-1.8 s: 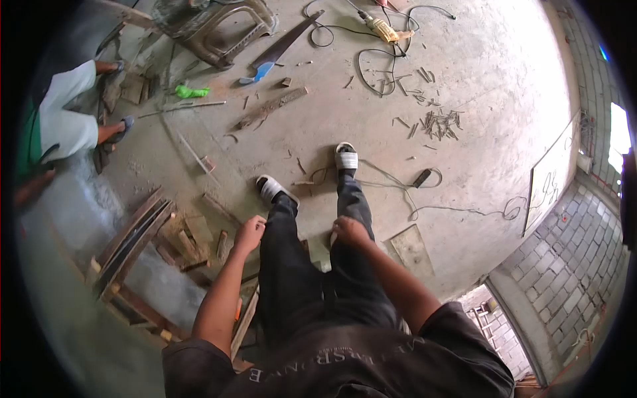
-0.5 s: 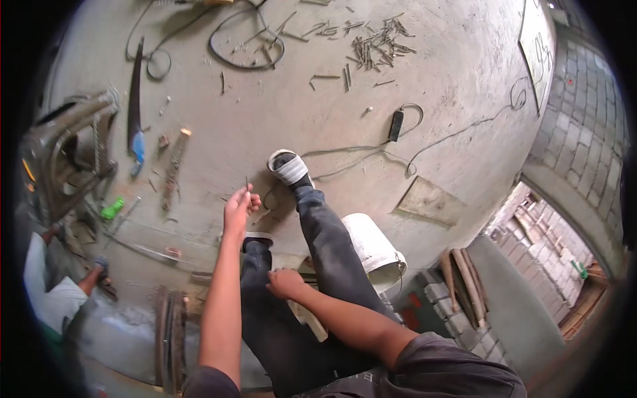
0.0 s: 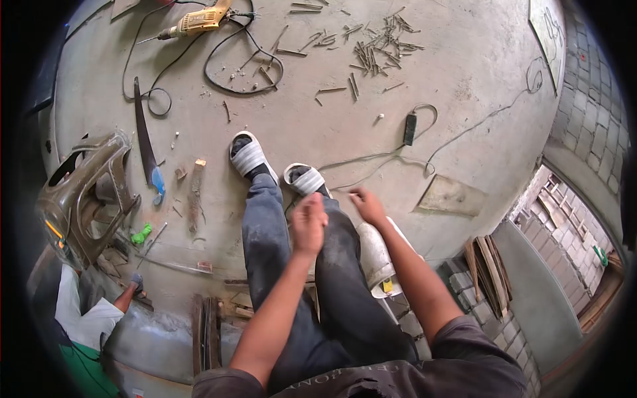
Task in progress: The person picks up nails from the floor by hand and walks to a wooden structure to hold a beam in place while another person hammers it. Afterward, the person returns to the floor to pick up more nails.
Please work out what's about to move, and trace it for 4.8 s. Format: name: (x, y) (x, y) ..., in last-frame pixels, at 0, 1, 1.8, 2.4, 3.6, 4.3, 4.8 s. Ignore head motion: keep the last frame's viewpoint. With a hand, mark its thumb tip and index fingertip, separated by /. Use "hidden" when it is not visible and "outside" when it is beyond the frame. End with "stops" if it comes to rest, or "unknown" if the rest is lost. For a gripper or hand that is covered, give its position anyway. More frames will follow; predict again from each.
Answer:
small bunch of rusty nails: (282, 201) (335, 147) (335, 141) hidden (276, 110) (259, 115) hidden
bunch of long rusty nails: (292, 53) (283, 51) (285, 27) (308, 30) (272, 74) (250, 119) (316, 70)
left hand: (313, 193)/(320, 212) (338, 135)/(345, 146) (335, 136)/(345, 141) (331, 122)/(341, 132) (250, 111)/(284, 99) (234, 116)/(261, 107) (265, 93)/(282, 109)
right hand: (351, 194)/(352, 190) (287, 48)/(288, 44) (276, 26)/(290, 29) (304, 30)/(308, 32) (285, 49)/(262, 65) (246, 119)/(250, 119) (310, 61)/(311, 68)

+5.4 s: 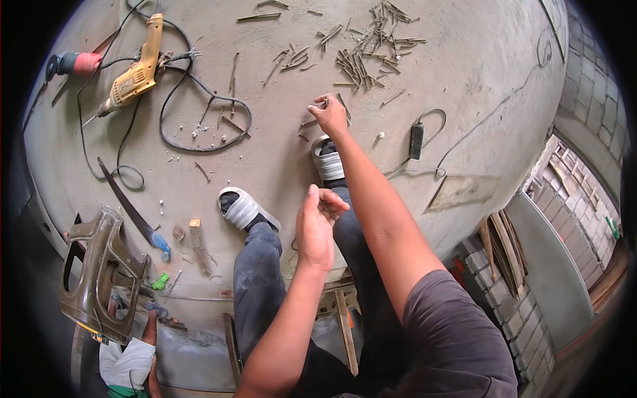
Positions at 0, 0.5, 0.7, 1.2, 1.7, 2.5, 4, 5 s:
small bunch of rusty nails: hidden hidden hidden (343, 186) (322, 184) (315, 201) hidden outside
bunch of long rusty nails: (320, 104) (357, 96) (370, 94) (368, 90) (374, 152) (371, 225) hidden hidden
left hand: (310, 186)/(331, 196) (338, 181)/(353, 183) (343, 182)/(356, 184) (348, 181)/(361, 184) (289, 170)/(326, 160) (303, 191)/(317, 175) outside outside
right hand: (310, 105)/(319, 99) (357, 107)/(364, 106) (362, 95)/(368, 94) (365, 87)/(371, 88) (370, 134)/(367, 142) (356, 226)/(357, 221) outside/(450, 397) outside

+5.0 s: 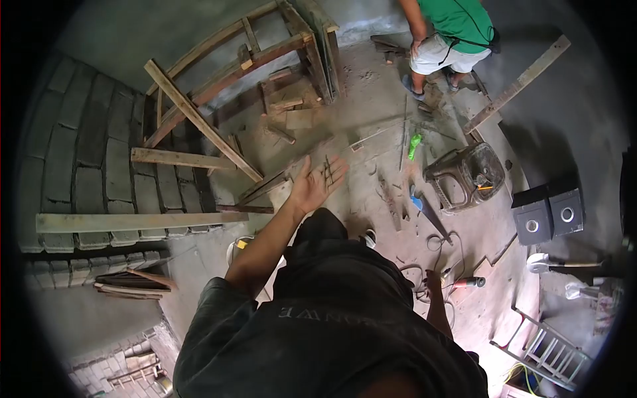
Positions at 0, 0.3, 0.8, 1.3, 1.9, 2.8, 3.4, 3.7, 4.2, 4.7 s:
small bunch of rusty nails: (327, 171) (336, 167) (305, 141) (279, 119) (290, 110) (311, 114) (320, 113) (325, 113) (332, 114) (333, 114)
bunch of long rusty nails: hidden hidden (331, 129) (297, 104) (302, 100) (341, 109) (347, 103) (348, 99) (353, 101) (353, 98)
left hand: (308, 153)/(338, 155) (322, 151)/(348, 151) (306, 126)/(320, 124) (283, 108)/(294, 110) (290, 91)/(304, 106) (311, 97)/(325, 111) (330, 108)/(334, 115) (334, 113)/(336, 121) (339, 115)/(339, 120) (342, 114)/(341, 120)
right hand: (426, 268)/(424, 267) (409, 212)/(409, 210) (323, 127)/(321, 122) (290, 103)/(293, 103) (294, 99)/(301, 101) (350, 90)/(335, 95) (362, 86)/(343, 85) (362, 81)/(343, 81) (367, 82)/(353, 82) (369, 79)/(356, 80)

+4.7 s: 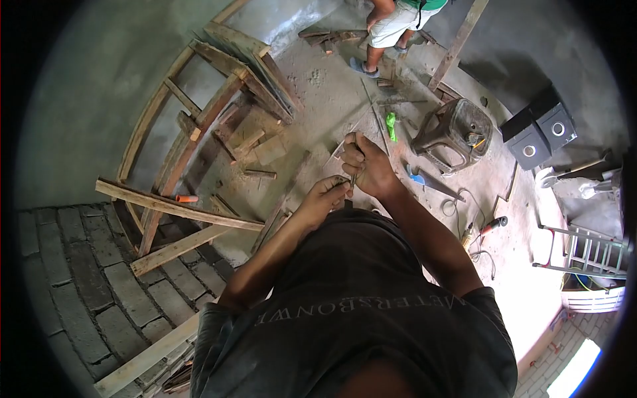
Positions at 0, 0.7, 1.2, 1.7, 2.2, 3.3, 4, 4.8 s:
small bunch of rusty nails: (336, 185) (320, 184) (291, 187) (275, 199) hidden hidden (285, 184) hidden
bunch of long rusty nails: (356, 164) (340, 158) (327, 171) (312, 201) hidden hidden hidden hidden
left hand: (347, 182)/(349, 189) (339, 182)/(331, 183) (306, 186)/(300, 188) (281, 198)/(279, 197) (277, 209)/(279, 206) (262, 205)/(266, 204) (287, 172)/(291, 178) (331, 110)/(327, 113)
right hand: (363, 130)/(350, 139) (348, 127)/(336, 135) (330, 146)/(320, 155) (311, 187)/(315, 198) (316, 204)/(323, 218) (293, 204)/(301, 212) (323, 169)/(320, 174) (334, 104)/(331, 106)

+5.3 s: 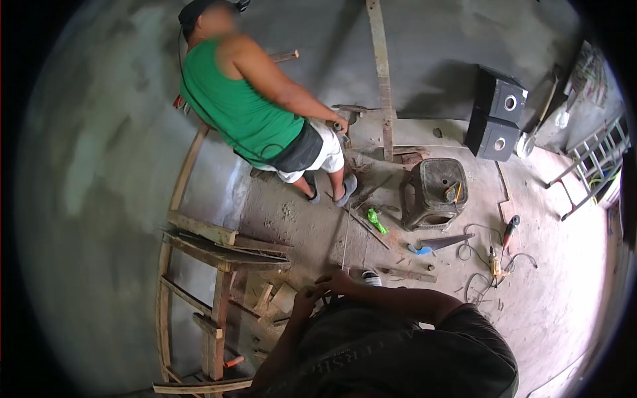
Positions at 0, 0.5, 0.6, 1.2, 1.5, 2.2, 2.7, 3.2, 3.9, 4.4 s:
left hand: (322, 289)/(320, 290) (313, 285)/(319, 285) (307, 283)/(318, 285) (289, 282)/(303, 291) (271, 293)/(279, 300) (288, 340)/(289, 337) (286, 332)/(288, 332) (294, 341)/(289, 338) (284, 317)/(286, 315) (255, 296)/(256, 293)
right hand: (318, 284)/(319, 281) (317, 281)/(317, 279) (315, 283)/(314, 281) (305, 287)/(307, 281) (338, 287)/(335, 283) (383, 305)/(383, 301) (381, 276)/(383, 277) (397, 279)/(398, 280) (294, 220)/(299, 220) (250, 196)/(257, 198)

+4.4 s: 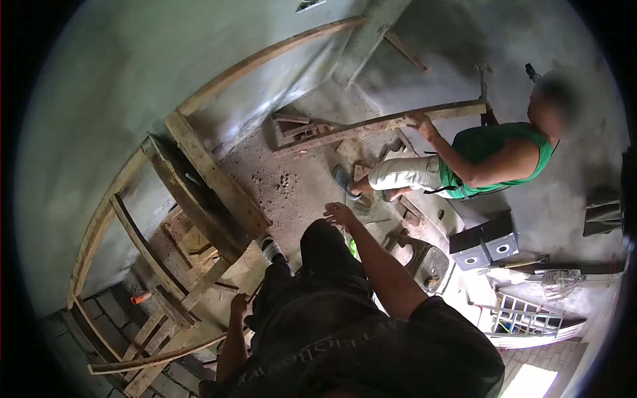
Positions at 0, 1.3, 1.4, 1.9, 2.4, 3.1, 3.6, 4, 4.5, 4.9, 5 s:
long wooden beam: (383, 123) (383, 123) (383, 123) (383, 123) (383, 123) (383, 123) (383, 123) (345, 147) (343, 149) (346, 155) (346, 156)
left hand: (246, 295)/(248, 292) (250, 285)/(250, 286) (251, 290)/(250, 288) (250, 277)/(255, 281) (256, 287)/(256, 288) (258, 288)/(259, 289) (256, 291)/(259, 296) (261, 304)/(265, 308) (278, 283)/(283, 286) (283, 241)/(286, 249) (290, 230)/(292, 239)
right hand: (325, 203)/(325, 204) (332, 172)/(331, 178) (334, 171)/(332, 176) (327, 187)/(330, 188) (326, 176)/(330, 176) (328, 186)/(334, 185) (328, 169)/(339, 176) (311, 159)/(326, 173) (321, 145)/(325, 149) (334, 143)/(332, 147) (336, 143)/(334, 147)

